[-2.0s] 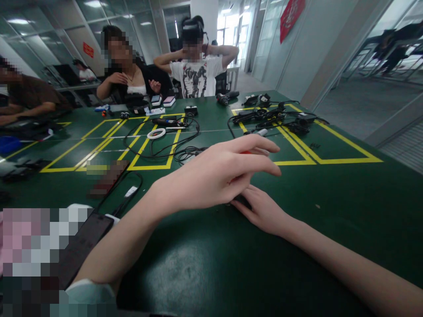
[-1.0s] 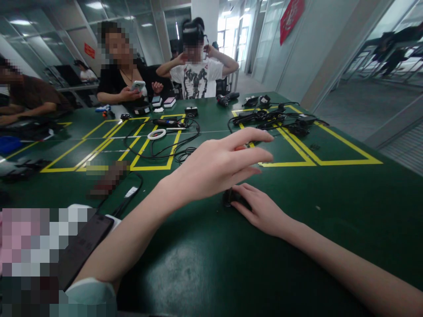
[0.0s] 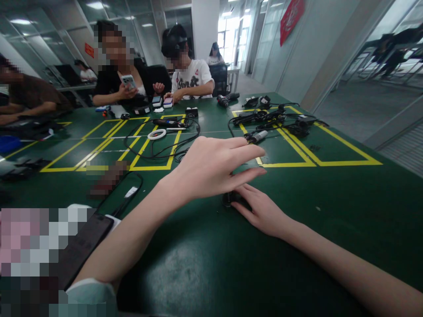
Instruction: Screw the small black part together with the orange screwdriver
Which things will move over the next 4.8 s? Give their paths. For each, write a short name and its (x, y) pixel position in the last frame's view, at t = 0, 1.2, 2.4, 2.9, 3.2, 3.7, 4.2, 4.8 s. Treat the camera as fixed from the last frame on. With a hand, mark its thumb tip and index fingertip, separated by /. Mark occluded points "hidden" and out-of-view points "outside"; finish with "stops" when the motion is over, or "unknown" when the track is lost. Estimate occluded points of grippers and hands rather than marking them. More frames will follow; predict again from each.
left hand: (255, 168)/(258, 159) (241, 170)/(280, 176) (268, 186)/(276, 161) (246, 174)/(276, 182) (267, 176)/(248, 162) (249, 164)/(258, 169) (242, 178)/(273, 181) (271, 155)/(256, 165)

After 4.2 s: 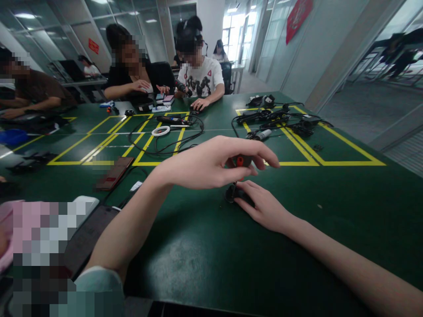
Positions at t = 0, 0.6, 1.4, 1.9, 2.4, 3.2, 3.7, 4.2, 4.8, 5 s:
orange and black screwdriver: (237, 165) (237, 166) (241, 170) (244, 170) (246, 170) (250, 163) (250, 164) (257, 157) (253, 160) (256, 159)
left hand: (247, 172)/(278, 176) (277, 151)/(261, 161) (245, 151)/(247, 157) (232, 155)/(235, 167) (227, 202)/(232, 191) (232, 202)/(232, 193) stops
right hand: (236, 198)/(230, 190) (237, 199)/(229, 188) (234, 165)/(234, 156) (236, 158)/(229, 158) (242, 148)/(228, 153) (259, 132)/(250, 152) (260, 132)/(249, 158) (265, 119)/(256, 164) (262, 129)/(248, 159) (263, 122)/(251, 164)

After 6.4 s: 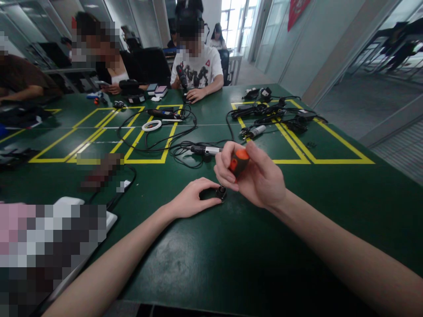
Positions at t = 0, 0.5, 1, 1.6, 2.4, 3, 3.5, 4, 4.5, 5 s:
orange and black screwdriver: (236, 166) (238, 170) (236, 167) (238, 172) (237, 174) (238, 174) (237, 174) (230, 176) (234, 174) (230, 172)
right hand: (246, 136)/(232, 168) (247, 132)/(225, 172) (249, 138)/(227, 166) (256, 138)/(226, 168) (259, 135)/(224, 169) (263, 132)/(227, 177) (261, 141)/(225, 171) (241, 147)/(224, 176) (252, 140)/(228, 181) (250, 143)/(221, 172)

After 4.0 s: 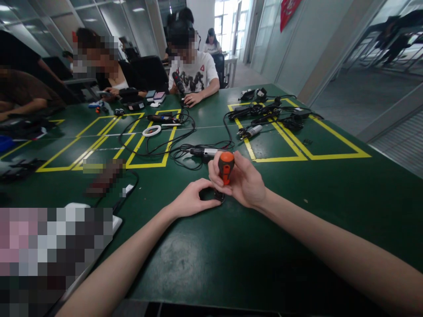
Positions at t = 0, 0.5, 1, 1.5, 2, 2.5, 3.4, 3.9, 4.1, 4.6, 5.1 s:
left hand: (221, 203)/(219, 195) (221, 203)/(221, 192) (221, 203)/(221, 192) (222, 204)/(221, 192) (220, 197)/(220, 187) (219, 196)/(221, 188) (209, 193)/(221, 187) (211, 190)/(217, 191) (213, 188)/(217, 191) stops
right hand: (234, 147)/(221, 175) (244, 140)/(225, 180) (242, 143)/(218, 171) (243, 143)/(225, 176) (245, 139)/(223, 174) (250, 138)/(220, 169) (243, 141)/(224, 170) (241, 145)/(223, 170) (241, 138)/(224, 176) (238, 140)/(222, 172) (253, 136)/(226, 174)

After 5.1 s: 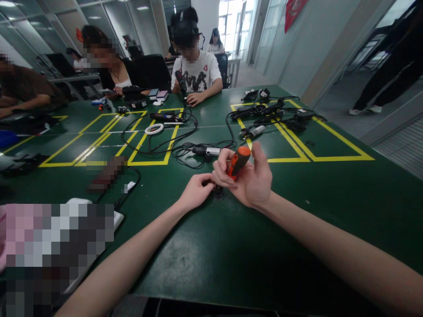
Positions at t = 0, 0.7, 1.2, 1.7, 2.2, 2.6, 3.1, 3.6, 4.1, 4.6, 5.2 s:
orange and black screwdriver: (234, 169) (233, 168) (234, 167) (234, 168) (233, 168) (223, 174) (228, 172) (236, 171) (241, 161) (245, 151) (246, 149)
left hand: (215, 185)/(220, 187) (221, 200)/(222, 185) (220, 200)/(221, 187) (220, 199)/(221, 186) (221, 199)/(221, 187) (222, 199)/(221, 188) (221, 201)/(222, 188) (224, 203)/(220, 192) (226, 201)/(220, 197) (224, 196)/(216, 197) (217, 195)/(211, 195)
right hand: (258, 134)/(229, 172) (252, 137)/(229, 175) (254, 137)/(225, 169) (256, 134)/(230, 172) (257, 138)/(228, 174) (215, 174)/(217, 174) (224, 174)/(213, 167) (226, 168)/(221, 161) (236, 154)/(240, 150) (237, 133)/(246, 140) (241, 132)/(244, 134)

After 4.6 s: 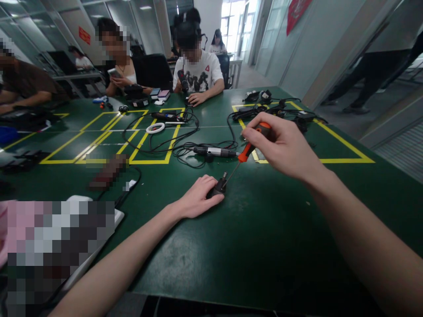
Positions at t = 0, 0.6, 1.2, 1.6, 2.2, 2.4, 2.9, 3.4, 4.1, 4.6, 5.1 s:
orange and black screwdriver: (247, 151) (247, 149) (247, 150) (235, 165) (231, 167) (232, 166) (235, 166) (239, 166) (238, 170) (234, 166) (237, 164)
left hand: (225, 196)/(216, 196) (217, 195)/(211, 194) (219, 197)/(213, 195) (227, 203)/(221, 193) (216, 187)/(223, 181) (219, 186)/(223, 186) (219, 186)/(224, 186) (214, 190)/(221, 187) (212, 192)/(221, 190) (211, 190)/(222, 188) (221, 206)/(224, 185)
right hand: (239, 133)/(248, 140) (242, 133)/(246, 134) (245, 127)/(250, 137) (229, 158)/(234, 148) (226, 155)/(222, 157) (233, 149)/(224, 149) (238, 148)/(239, 155) (235, 140)/(237, 160) (239, 140)/(232, 168) (239, 139)/(228, 161) (244, 132)/(233, 158)

